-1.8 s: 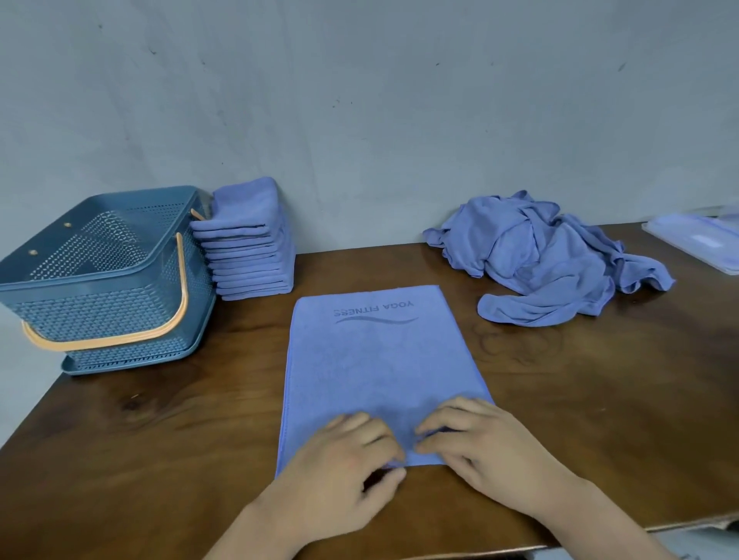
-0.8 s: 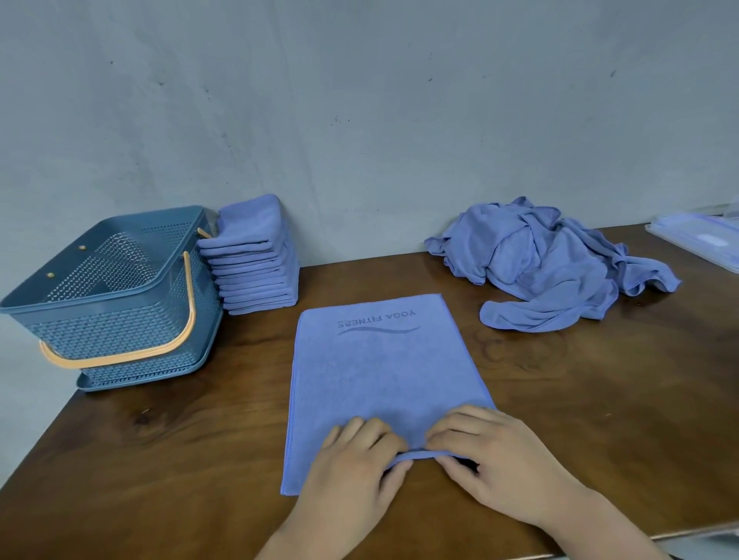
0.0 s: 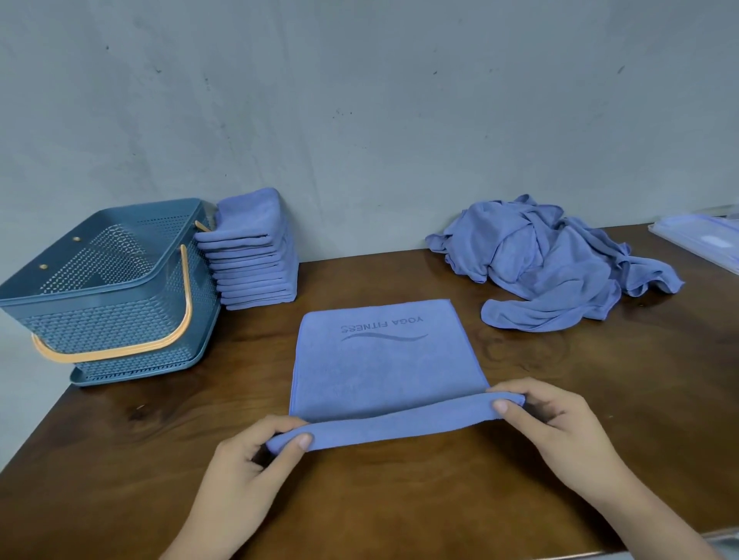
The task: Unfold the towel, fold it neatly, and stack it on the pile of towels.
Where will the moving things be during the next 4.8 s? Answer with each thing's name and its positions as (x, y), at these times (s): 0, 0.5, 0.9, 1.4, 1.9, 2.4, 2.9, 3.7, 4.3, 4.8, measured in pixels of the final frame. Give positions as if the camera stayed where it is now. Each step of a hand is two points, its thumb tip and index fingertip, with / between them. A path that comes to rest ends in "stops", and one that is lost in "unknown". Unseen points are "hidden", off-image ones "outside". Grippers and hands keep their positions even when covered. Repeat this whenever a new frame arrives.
blue towel: (389, 375) (384, 340) (385, 346) (379, 343) (382, 342) (368, 340) (381, 334) (384, 338) (387, 366) (389, 365)
left hand: (308, 444)/(314, 430) (313, 302)/(313, 296) (313, 337)/(322, 330) (313, 329)/(317, 306) (317, 335)/(313, 306) (324, 330)/(304, 293) (376, 340)/(370, 308) (392, 346)/(375, 305) (392, 378)/(373, 323) (387, 367)/(372, 323)
right hand: (498, 405)/(484, 398) (449, 289)/(442, 286) (450, 322)/(435, 318) (441, 316)/(437, 296) (439, 318)/(447, 300) (401, 343)/(399, 308) (390, 355)/(399, 307) (401, 335)/(407, 301) (438, 329)/(431, 318) (434, 327)/(442, 323)

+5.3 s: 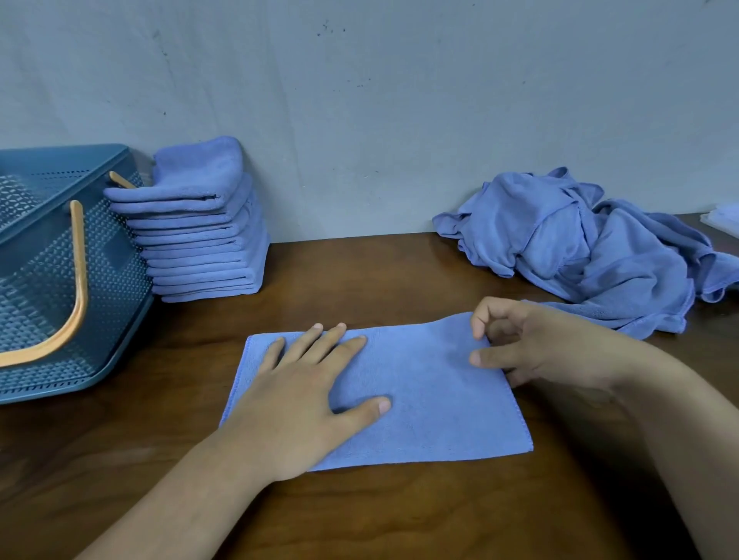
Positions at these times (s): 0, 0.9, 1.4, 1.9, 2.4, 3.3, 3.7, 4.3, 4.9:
blue towel: (390, 390) (403, 391) (375, 399) (277, 426) (266, 431) (289, 403) (286, 405) (268, 409) (300, 403)
left hand: (389, 395)/(366, 328) (393, 393)/(366, 325) (275, 388)/(283, 346) (268, 396)/(270, 346) (264, 395)/(262, 340) (260, 344)/(279, 371) (266, 349)/(251, 374) (262, 358)/(268, 324) (283, 378)/(274, 327)
right hand: (471, 360)/(479, 346) (494, 423)/(453, 323) (462, 358)/(443, 285) (293, 379)/(300, 314) (283, 401)/(299, 313) (351, 356)/(338, 341) (335, 367)/(328, 338) (284, 429)/(292, 341) (339, 351)/(353, 310)

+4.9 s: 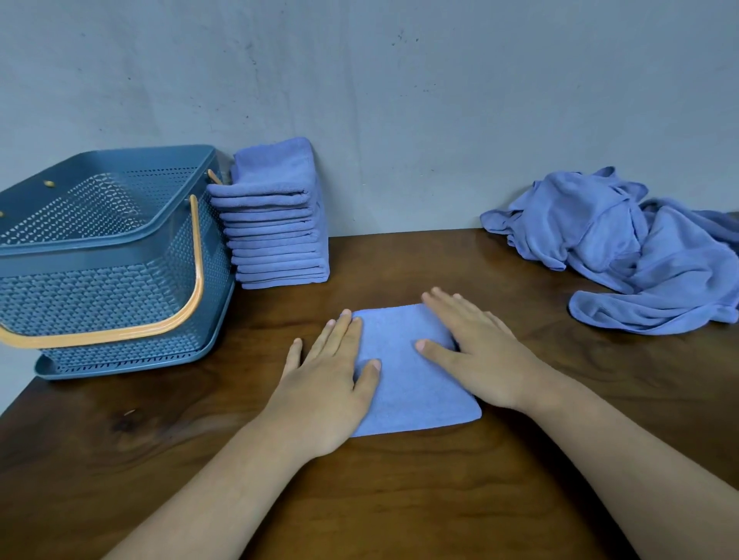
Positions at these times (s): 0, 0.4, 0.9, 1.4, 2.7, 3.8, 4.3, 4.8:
blue towel: (406, 371) (407, 366) (402, 350) (359, 313) (259, 161) (275, 161) stops
blue towel: (667, 289) (667, 289) (667, 289) (667, 289) hidden (684, 280) (636, 299) (579, 306)
left hand: (373, 354)/(358, 310) (373, 353)/(352, 301) (352, 316)/(358, 304) (301, 287)/(299, 280) (284, 294)/(285, 280) (446, 346)/(457, 327) (490, 337)/(502, 301) (505, 338)/(486, 360)
right hand: (422, 332)/(425, 297) (423, 321)/(436, 320) (426, 305)/(465, 297) (400, 266)/(370, 252) (290, 149)/(288, 134) (567, 303)/(568, 273) (511, 321)/(492, 317) (577, 312)/(561, 290)

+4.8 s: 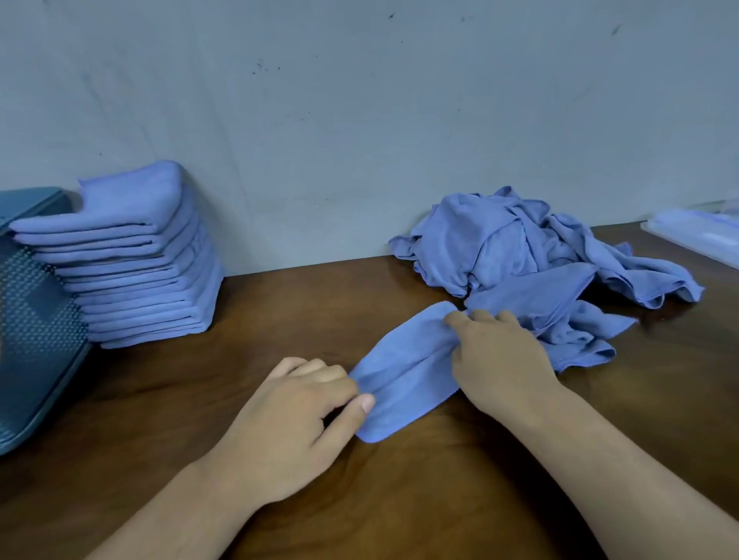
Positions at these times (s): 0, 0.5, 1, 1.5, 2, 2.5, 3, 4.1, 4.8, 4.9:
blue towel: (473, 335) (352, 403) (347, 443) (344, 429) (355, 441) (356, 459) (344, 428) (360, 396) (359, 397) (354, 398)
left hand: (364, 391)/(351, 417) (351, 395)/(356, 371) (324, 381)/(319, 382) (335, 385)/(314, 410) (315, 356)/(312, 350) (297, 376)/(291, 388) (239, 313)/(214, 282) (246, 334)/(254, 317) (265, 333)/(273, 324) (271, 334)/(272, 330)
right hand: (467, 344)/(454, 319) (444, 358)/(392, 323) (432, 315)/(426, 319) (421, 337)/(405, 322) (397, 356)/(380, 335) (411, 358)/(404, 349) (408, 341)/(400, 319) (380, 240)/(384, 250) (325, 290)/(329, 270) (344, 276)/(344, 261)

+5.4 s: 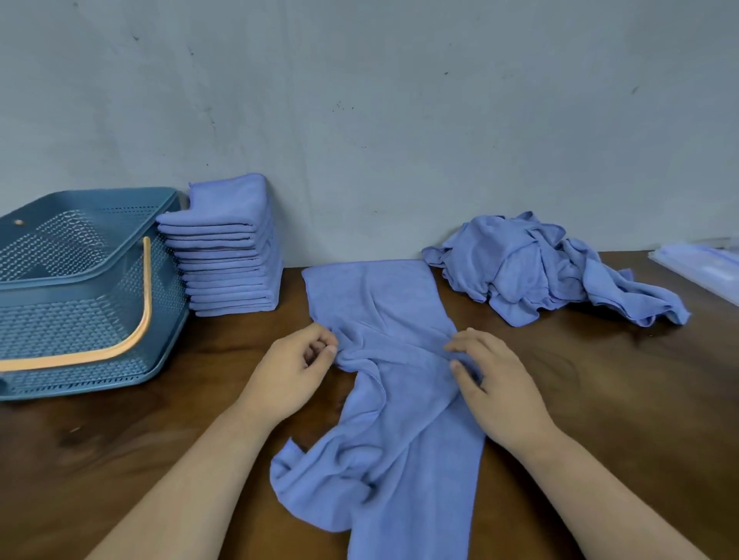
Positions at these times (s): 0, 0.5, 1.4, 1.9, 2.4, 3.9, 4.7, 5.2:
blue towel: (398, 398) (405, 426) (411, 443) (404, 453) (398, 452) (387, 415) (385, 389) (386, 459)
left hand: (330, 350)/(335, 354) (320, 503)/(324, 482) (322, 550)/(343, 511) (297, 520)/outside (306, 533)/(324, 495) (330, 298)/(320, 283) (325, 291)/(323, 282) (287, 484)/(302, 484)
right hand: (456, 368)/(447, 353) outside (543, 498)/(519, 513) (530, 481)/(511, 515) (502, 544)/(483, 511) (420, 308)/(426, 287) (427, 291)/(419, 285) (473, 469)/(464, 465)

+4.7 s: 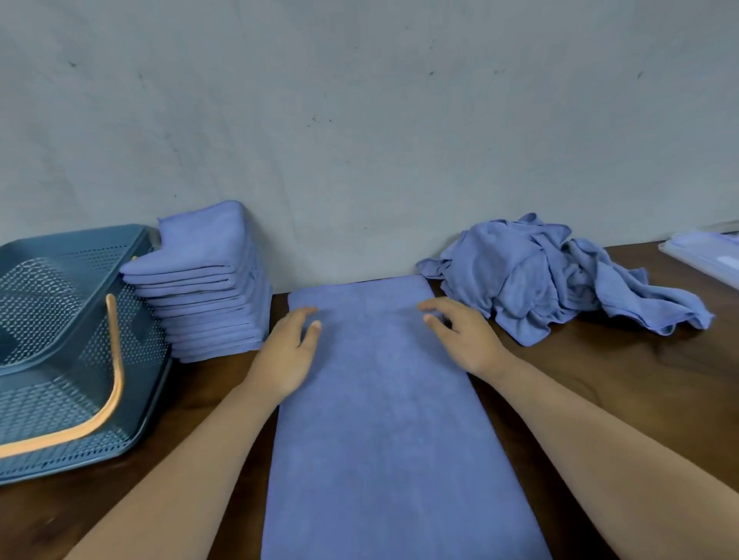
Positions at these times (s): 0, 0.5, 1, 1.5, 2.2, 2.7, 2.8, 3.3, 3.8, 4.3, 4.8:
blue towel: (390, 427) (397, 540) outside outside (391, 497) (389, 497) (385, 461) (380, 381) (382, 419) (401, 540) (391, 497)
left hand: (317, 324)/(315, 311) outside outside outside (275, 532)/(290, 556) (278, 469)/(289, 492) (270, 395)/(280, 420) (340, 301)/(339, 290) (373, 387)/(358, 346) (388, 504)/(365, 434) (286, 420)/(308, 401)
right hand: (427, 316)/(419, 308) (496, 541)/(485, 540) outside outside outside (501, 491)/(501, 502) (479, 390)/(477, 404) (404, 302)/(407, 279) (383, 384)/(380, 344) (402, 501)/(394, 432) (443, 391)/(419, 382)

